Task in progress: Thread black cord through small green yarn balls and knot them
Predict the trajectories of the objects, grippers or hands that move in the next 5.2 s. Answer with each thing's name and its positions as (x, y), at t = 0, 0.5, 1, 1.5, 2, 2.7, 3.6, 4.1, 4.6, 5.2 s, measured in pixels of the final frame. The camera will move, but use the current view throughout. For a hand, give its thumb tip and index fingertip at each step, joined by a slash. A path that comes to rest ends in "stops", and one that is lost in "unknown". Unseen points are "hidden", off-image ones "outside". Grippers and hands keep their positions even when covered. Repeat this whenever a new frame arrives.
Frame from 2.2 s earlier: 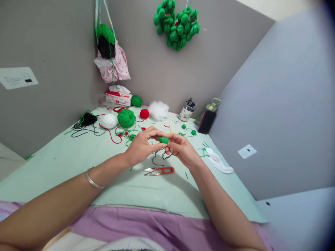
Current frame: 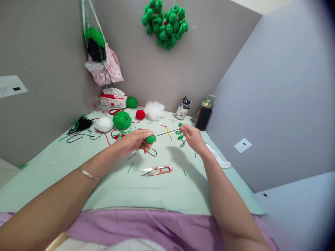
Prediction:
small green yarn ball: (151, 139) (153, 142) (155, 139) (159, 140) (156, 134) (154, 131) (157, 134) (155, 136) (156, 140) (155, 141)
long black cord with needle: (169, 132) (170, 146) (168, 146) (170, 146) (158, 143) (157, 149) (161, 149) (161, 152) (163, 153) (157, 150)
left hand: (154, 132)/(154, 140) (156, 135)/(158, 141) (155, 135)/(161, 135) (160, 145)/(161, 137) (159, 139)/(156, 131) (154, 135)/(154, 127) (158, 138)/(153, 133) (158, 140)/(155, 135) (159, 145)/(161, 139) (158, 145)/(159, 139)
right hand: (181, 128)/(181, 134) (188, 125)/(186, 128) (171, 137)/(168, 145) (176, 128)/(171, 134) (158, 149)/(153, 153) (163, 141)/(157, 142) (160, 140)/(159, 144) (158, 142)/(161, 141) (159, 140)/(160, 141) (217, 114)/(220, 127)

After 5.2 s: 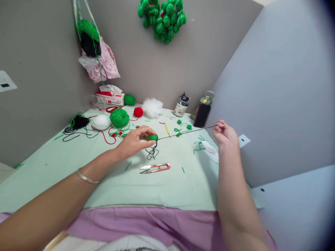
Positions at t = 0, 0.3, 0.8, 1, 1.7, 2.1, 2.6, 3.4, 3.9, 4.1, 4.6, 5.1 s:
small green yarn ball: (153, 138) (152, 135) (152, 136) (150, 134) (150, 134) (151, 136) (150, 136) (155, 135) (156, 138) (153, 135) (152, 131) (151, 131)
long black cord with needle: (155, 148) (155, 150) (153, 150) (157, 152) (155, 151) (154, 149) (177, 132) (163, 152) (168, 149) (167, 151) (163, 153) (163, 153)
left hand: (156, 142)/(157, 137) (155, 139)/(156, 134) (154, 139)/(155, 134) (153, 139)/(154, 134) (151, 138)/(154, 134) (153, 140)/(155, 137) (152, 138)/(154, 136) (156, 138)/(157, 132) (157, 138)/(159, 135) (154, 134)/(156, 131) (153, 133)/(155, 127) (152, 133)/(154, 126)
right hand: (216, 111)/(218, 124) (170, 129)/(164, 135) (158, 135)/(154, 144) (156, 138)/(154, 146) (164, 132)/(160, 137) (157, 140)/(155, 145) (203, 124)/(203, 129) (162, 136)/(158, 145) (169, 130)/(163, 135) (175, 126)/(169, 131) (165, 135)/(162, 137) (164, 138)/(161, 141)

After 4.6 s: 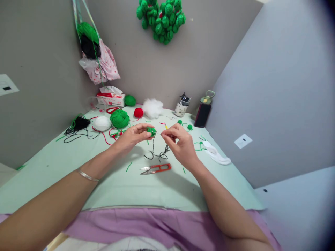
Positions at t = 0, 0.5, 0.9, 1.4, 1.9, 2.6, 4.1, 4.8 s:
small green yarn ball: (151, 132) (151, 131) (151, 131) (152, 132) (152, 135) (147, 135) (152, 141) (152, 136)
long black cord with needle: (163, 153) (162, 153) (162, 153) (161, 152) (160, 152) (161, 136) (174, 135) (169, 142)
left hand: (152, 134)/(155, 128) (152, 134)/(153, 127) (152, 134)/(153, 127) (153, 134)/(153, 129) (155, 140)/(155, 134) (149, 137)/(152, 136) (152, 141)/(153, 140) (151, 134)/(156, 131)
right hand: (165, 135)/(162, 138) (164, 139)/(160, 141) (164, 139)/(161, 142) (157, 139)/(157, 141) (157, 138)/(159, 137) (232, 114)/(234, 119) (188, 125)/(186, 127) (179, 127)/(176, 126)

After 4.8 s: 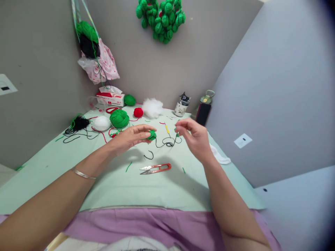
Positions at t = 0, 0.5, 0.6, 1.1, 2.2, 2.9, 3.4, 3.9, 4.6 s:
small green yarn ball: (152, 136) (152, 135) (152, 135) (154, 138) (124, 120) (152, 136) (157, 138) (153, 137) (161, 128)
long black cord with needle: (169, 142) (164, 146) (164, 146) (161, 148) (200, 114) (166, 150) (171, 151) (172, 151) (171, 148)
left hand: (151, 134)/(156, 131) (152, 137)/(156, 132) (152, 137)/(155, 132) (154, 141)/(154, 135) (127, 122)/(125, 119) (156, 139)/(157, 133) (159, 142)/(163, 134) (158, 140)/(161, 134) (151, 130)/(148, 139)
right hand: (180, 127)/(176, 126) (168, 135)/(164, 138) (168, 135)/(164, 138) (162, 138)/(159, 140) (292, 109)/(287, 113) (159, 140)/(158, 139) (162, 139)/(161, 143) (163, 138)/(162, 141) (173, 128)/(173, 131)

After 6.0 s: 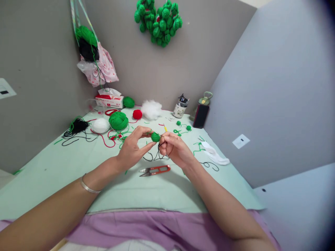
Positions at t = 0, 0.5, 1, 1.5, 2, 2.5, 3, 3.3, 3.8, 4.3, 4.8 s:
small green yarn ball: (155, 137) (154, 136) (151, 130) (152, 132) (151, 132) (152, 133) (152, 132) (152, 132) (149, 130) (152, 133) (151, 132)
left hand: (154, 143)/(153, 133) (155, 142)/(156, 132) (149, 131)/(150, 126) (151, 135)/(151, 129) (153, 136)/(150, 131) (153, 136)/(149, 132) (152, 134)/(149, 133) (152, 135)/(148, 132) (151, 134)/(145, 129) (153, 136)/(148, 133) (153, 135)/(147, 132)
right hand: (164, 137)/(163, 142) (158, 142)/(157, 145) (164, 136)/(160, 126) (158, 140)/(158, 143) (158, 141)/(158, 145) (158, 141)/(155, 141) stops

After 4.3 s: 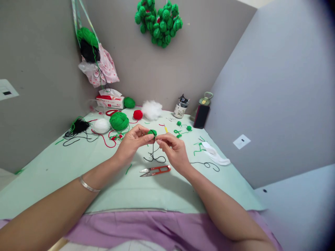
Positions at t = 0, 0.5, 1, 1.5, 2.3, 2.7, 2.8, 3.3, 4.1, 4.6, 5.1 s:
small green yarn ball: (152, 133) (151, 132) (152, 134) (154, 136) (147, 139) (134, 125) (142, 130) (147, 135) (147, 136) (143, 130) (105, 115)
long black cord with needle: (157, 155) (157, 155) (157, 155) (156, 155) (157, 148) (181, 130) (169, 145) (164, 145) (178, 137) (153, 172) (189, 122)
left hand: (153, 136)/(149, 133) (153, 135)/(148, 132) (153, 136)/(149, 133) (156, 140)/(150, 136) (146, 141)/(149, 137) (136, 129)/(136, 123) (143, 134)/(145, 128) (148, 140)/(151, 133) (148, 140)/(151, 135) (143, 135)/(145, 127) (108, 118)/(107, 112)
right hand: (158, 141)/(156, 142) (158, 142)/(154, 141) (158, 142)/(155, 142) (157, 140)/(160, 141) (188, 121)/(187, 124) (234, 118)/(242, 108) (205, 120)/(204, 114) (166, 135)/(163, 140) (190, 127)/(186, 132) (192, 127)/(189, 124) (277, 121)/(282, 121)

